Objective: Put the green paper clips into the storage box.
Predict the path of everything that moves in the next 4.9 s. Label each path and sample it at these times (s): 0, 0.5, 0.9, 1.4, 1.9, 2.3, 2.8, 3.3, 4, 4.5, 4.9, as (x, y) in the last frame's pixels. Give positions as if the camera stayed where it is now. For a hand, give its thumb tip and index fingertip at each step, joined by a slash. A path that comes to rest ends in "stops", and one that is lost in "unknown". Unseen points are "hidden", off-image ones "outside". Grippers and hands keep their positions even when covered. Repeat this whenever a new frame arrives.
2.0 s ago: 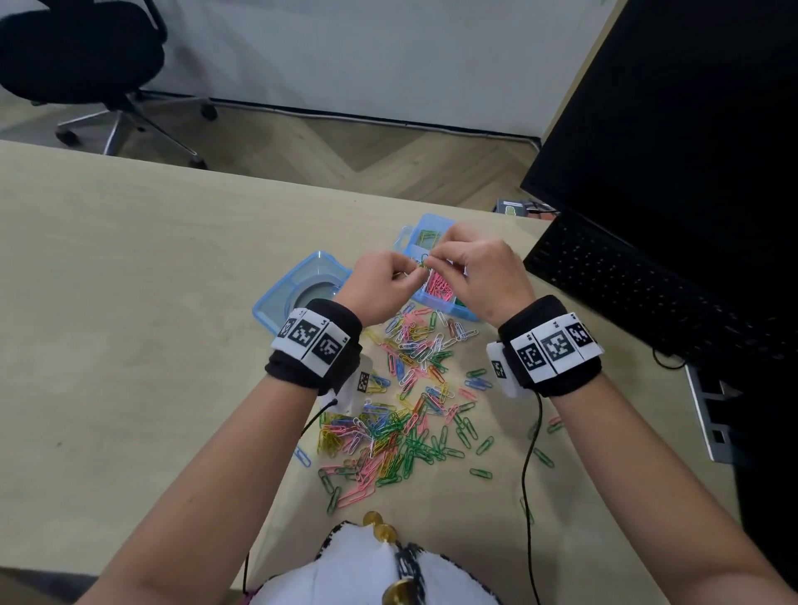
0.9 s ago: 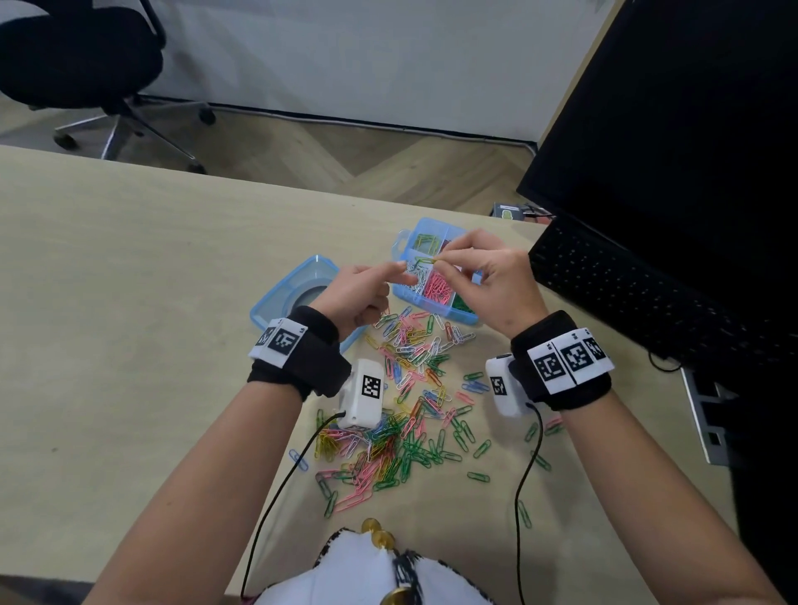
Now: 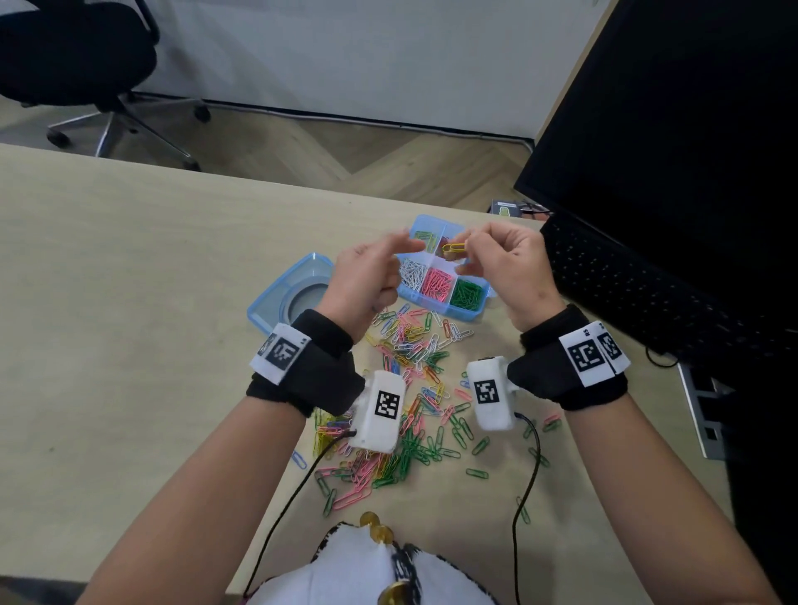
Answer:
small bunch of mixed paper clips: hidden (389, 292) (396, 287) (375, 317) (392, 312) (390, 314) (389, 309) (390, 311) (398, 289) (395, 303) (398, 295)
left hand: (406, 232)/(421, 248) (392, 258)/(423, 248) (382, 247)/(435, 255) (383, 294)/(403, 284) (394, 292)/(427, 284) (389, 292)/(423, 291) (395, 283)/(429, 285) (398, 296)/(420, 285) (393, 269)/(415, 262) (412, 293)/(427, 273) (396, 272)/(428, 271)
right hand: (464, 240)/(460, 256) (474, 246)/(488, 254) (413, 281)/(408, 276) (479, 267)/(480, 274) (443, 268)/(442, 270) (418, 296)/(419, 286) (401, 300)/(399, 296) (448, 263)/(451, 267) (398, 303)/(403, 295) (471, 275)/(478, 284) (432, 287)/(424, 277)

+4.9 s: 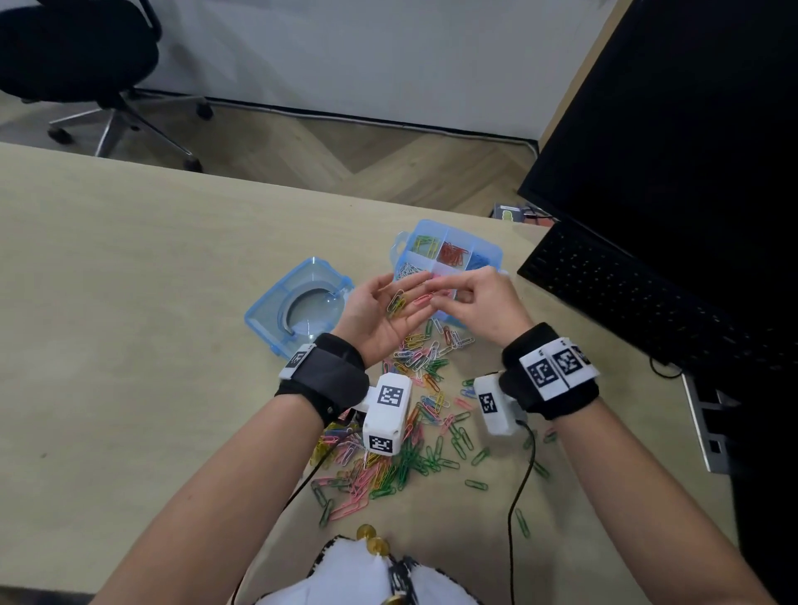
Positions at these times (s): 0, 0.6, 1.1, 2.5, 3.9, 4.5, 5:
white paper clip: hidden hidden hidden hidden (460, 314) (457, 307) (487, 265)
left hand: (396, 279)/(430, 279) (401, 314)/(429, 295) (401, 310)/(426, 294) (393, 308)/(418, 285) (419, 287)/(428, 283) (404, 258)/(409, 259) (438, 263)/(438, 265)
right hand: (432, 295)/(425, 285) (431, 289)/(432, 290) (426, 304)/(433, 304) (420, 232)/(435, 241) (469, 312)/(468, 316) (463, 305)/(463, 310) (500, 265)/(499, 267)

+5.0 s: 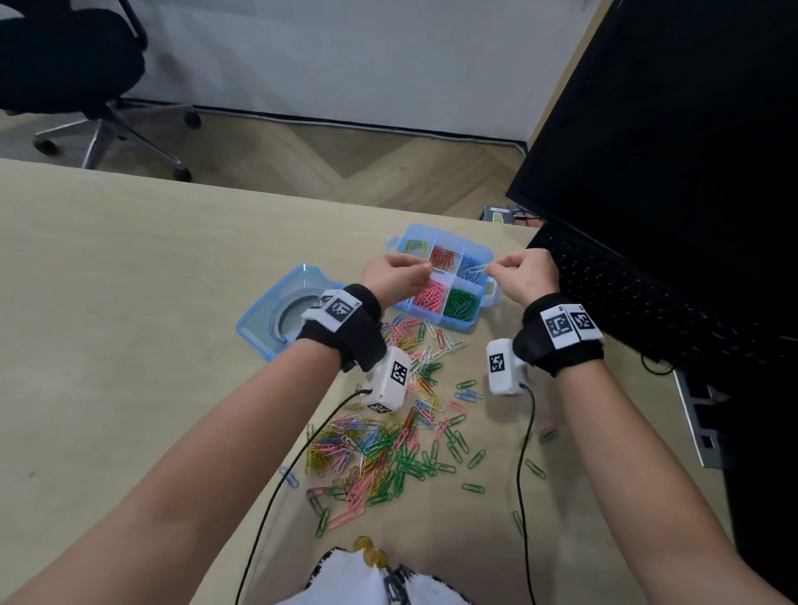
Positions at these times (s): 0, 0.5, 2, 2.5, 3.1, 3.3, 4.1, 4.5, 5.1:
white paper clip: (478, 268) (453, 276) hidden hidden hidden hidden hidden hidden hidden
left hand: (429, 268)/(429, 269) (443, 276)/(441, 272) (390, 316)/(403, 293) (412, 294)/(419, 285) (462, 322)/(463, 305) (451, 323)/(455, 312) (413, 291)/(422, 288) (397, 281)/(407, 283) (380, 308)/(392, 300)
right hand: (490, 267)/(490, 270) (459, 274)/(462, 276) (477, 308)/(490, 298) (492, 244)/(464, 265) (467, 285)/(424, 292) (454, 301)/(426, 293) (475, 282)/(471, 275) (470, 287)/(462, 286) (481, 284)/(479, 282)

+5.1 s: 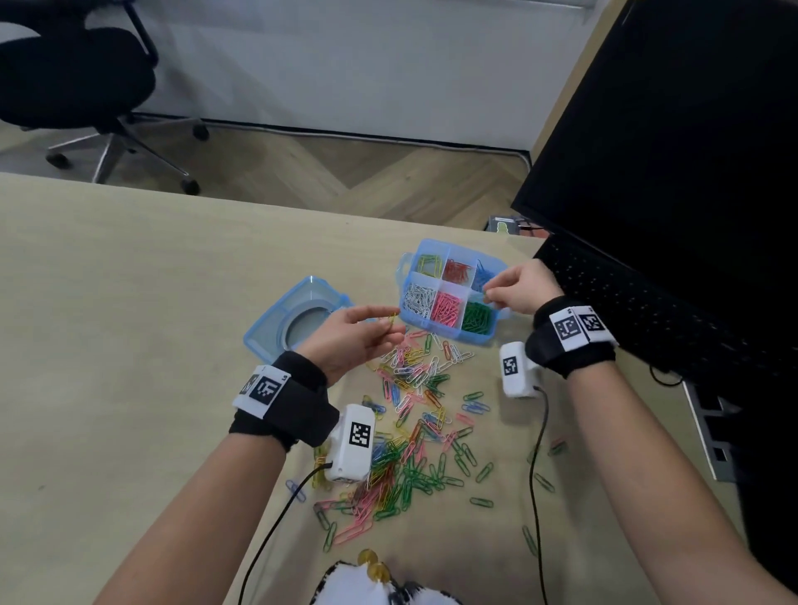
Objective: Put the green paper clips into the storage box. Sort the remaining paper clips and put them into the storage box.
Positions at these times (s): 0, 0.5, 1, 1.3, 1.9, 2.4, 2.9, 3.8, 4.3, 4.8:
handful of green, blue and yellow paper clips: hidden hidden hidden hidden hidden (363, 421) (410, 404) (440, 406) (433, 402) (426, 396)
few blue paper clips: hidden hidden hidden hidden hidden hidden hidden hidden (465, 394) (517, 386)
left hand: (387, 321)/(399, 313) (429, 262)/(426, 255) (375, 390)/(380, 378) (404, 515)/(389, 424) (388, 451)/(393, 438) (372, 379)/(378, 412) (407, 377)/(446, 382) (442, 380)/(481, 382) (438, 375)/(474, 382) (437, 374)/(460, 378)
right hand: (487, 295)/(485, 293) (489, 332)/(490, 328) (504, 431)/(502, 426) (506, 488)/(510, 460) (511, 488)/(513, 461) (511, 489)/(513, 461) (512, 463)/(506, 453) (499, 391)/(486, 396) (470, 399)/(472, 405) (503, 358)/(506, 383)

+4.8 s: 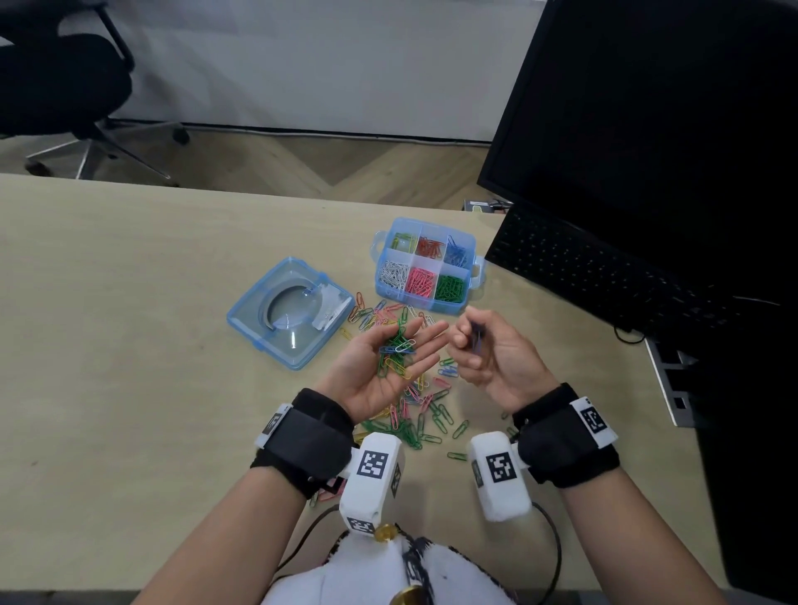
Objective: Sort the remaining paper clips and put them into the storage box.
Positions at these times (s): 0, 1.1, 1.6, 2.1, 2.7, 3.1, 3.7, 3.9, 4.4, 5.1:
handful of green, blue and yellow paper clips: (395, 349) (391, 326) (392, 333) (392, 326) (392, 329) (377, 330) stops
few blue paper clips: (476, 333) hidden hidden hidden (447, 306) (446, 299) (451, 259) (452, 249) stops
left hand: (406, 330)/(425, 330) (390, 304)/(415, 297) (392, 308)/(419, 302) (392, 303)/(421, 298) (389, 308)/(414, 299) (378, 309)/(402, 301) stops
right hand: (464, 309)/(466, 329) (402, 331)/(396, 317) (402, 336)/(395, 321) (404, 313)/(401, 311) (440, 289)/(418, 299) (448, 301)/(432, 295) (455, 282)/(458, 279) (458, 251)/(463, 248) (460, 242)/(464, 240) (473, 254)/(473, 248)

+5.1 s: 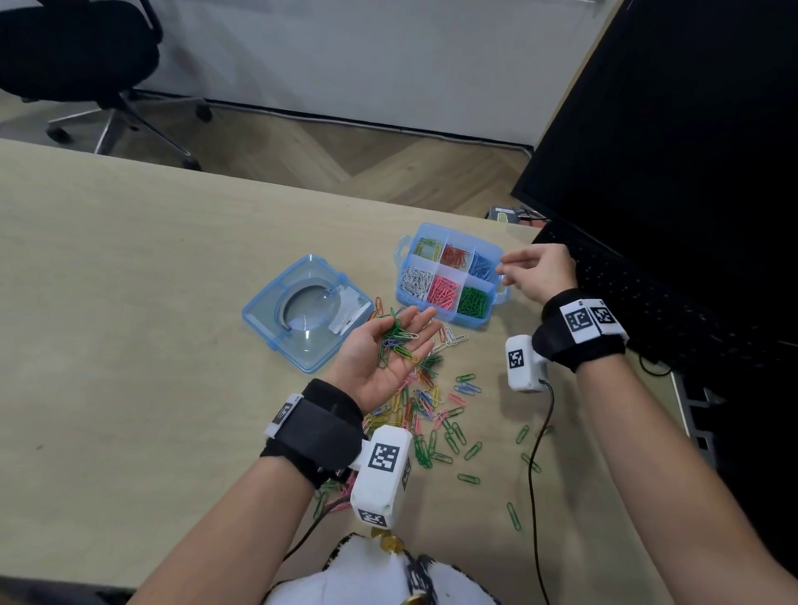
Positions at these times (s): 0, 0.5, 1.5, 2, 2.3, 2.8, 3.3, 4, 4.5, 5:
handful of green, blue and yellow paper clips: (395, 342) (401, 337) (392, 337) (395, 339) (391, 338) (372, 340) (382, 338) (392, 337) (406, 334) (418, 320)
few green paper clips: hidden hidden hidden (408, 321) (419, 311) (459, 288) (474, 298) stops
left hand: (398, 322)/(423, 312) (400, 316)/(437, 312) (400, 315)/(422, 306) (393, 308)/(427, 307) (391, 310)/(434, 311) (374, 315)/(411, 312) (380, 311)/(418, 308) (389, 311)/(423, 309) (398, 306)/(432, 306) (417, 304)/(448, 298)
right hand: (502, 270)/(502, 263) (411, 336)/(409, 319) (423, 262)/(415, 254) (406, 330)/(396, 310) (420, 308)/(410, 306) (455, 275)/(450, 281) (493, 262)/(489, 268) (414, 308)/(417, 307) (465, 271)/(461, 268) (424, 333)/(427, 321)

